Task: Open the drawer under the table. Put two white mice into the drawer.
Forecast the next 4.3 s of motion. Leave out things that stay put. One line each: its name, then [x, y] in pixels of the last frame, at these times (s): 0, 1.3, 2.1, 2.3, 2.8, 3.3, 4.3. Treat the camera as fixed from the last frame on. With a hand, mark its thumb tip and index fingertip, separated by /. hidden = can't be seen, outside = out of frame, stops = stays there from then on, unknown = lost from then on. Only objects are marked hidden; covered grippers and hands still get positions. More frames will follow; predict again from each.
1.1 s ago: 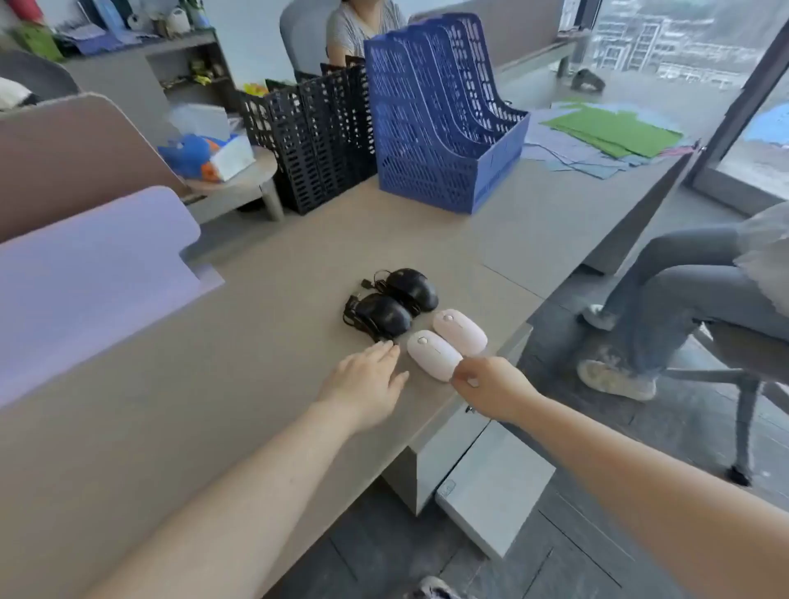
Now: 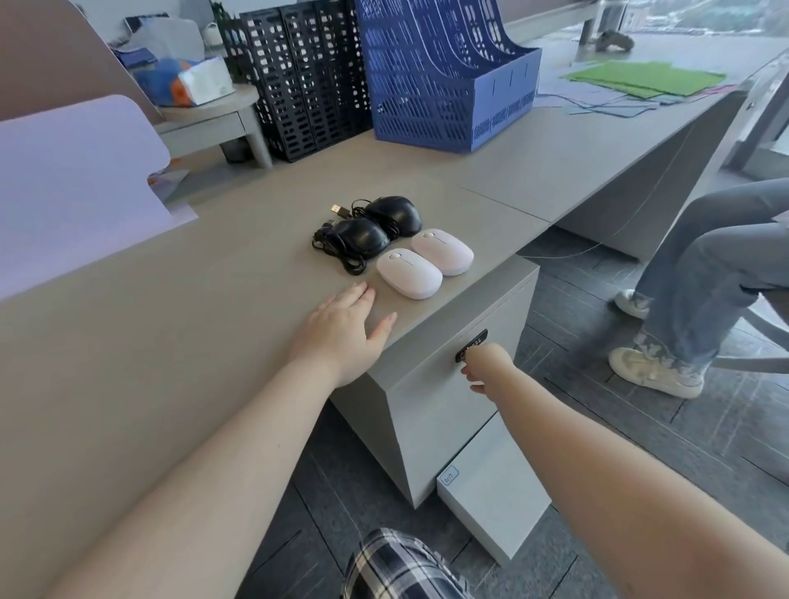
light grey cabinet drawer: [459, 368] [526, 431] [543, 441] stops
white wireless mouse: [409, 273] [409, 273] [409, 273] [409, 273] [413, 269] [488, 319] [497, 401]
pinkish-white wireless mouse: [441, 251] [441, 251] [441, 251] [441, 251] [437, 245] [530, 300] [508, 376]
left hand: [390, 313]/[370, 283] [423, 362]/[399, 314] [419, 322]/[400, 313] [424, 303]/[387, 263] [448, 282]/[384, 243] [527, 339]/[460, 290] [527, 422]/[466, 378]
right hand: [469, 362]/[462, 364] [614, 441]/[625, 458] [550, 349]/[544, 355] [502, 273]/[502, 260] [430, 255]/[451, 222] [528, 313]/[551, 309] [510, 392]/[528, 378]

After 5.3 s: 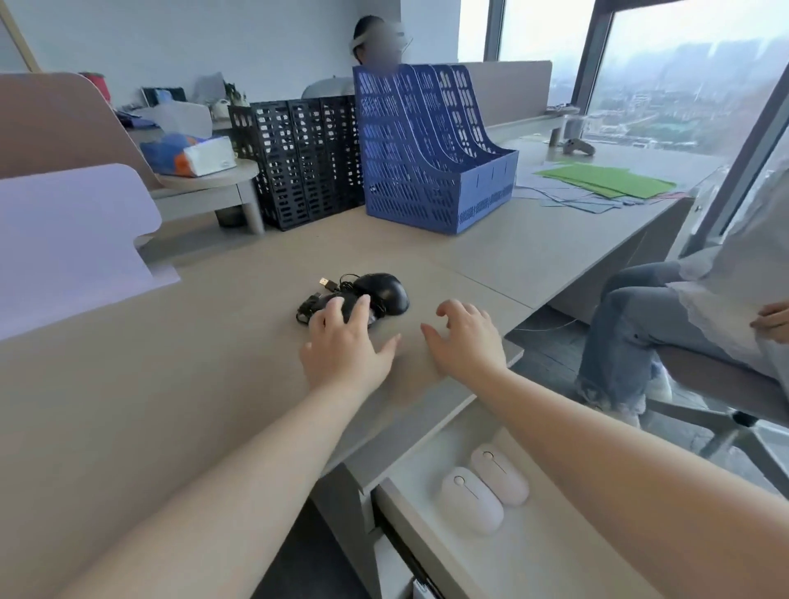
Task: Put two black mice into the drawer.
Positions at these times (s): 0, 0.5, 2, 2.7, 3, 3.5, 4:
black wired mouse: [345, 306] [348, 310] [521, 475] [549, 569] [556, 585] [564, 595] [548, 584]
black wired mouse: [382, 294] [375, 288] [574, 461] [574, 534] [571, 537] [583, 547] [594, 557]
left hand: [397, 333]/[363, 295] [374, 327]/[352, 296] [531, 512]/[537, 476] [546, 577]/[546, 546] [550, 591]/[545, 561] [539, 583]/[542, 549] [513, 430]/[511, 374]
right hand: [425, 321]/[439, 309] [369, 307]/[378, 271] [579, 478]/[563, 439] [583, 569]/[566, 509] [586, 572]/[563, 510] [584, 548]/[570, 515] [671, 542]/[698, 488]

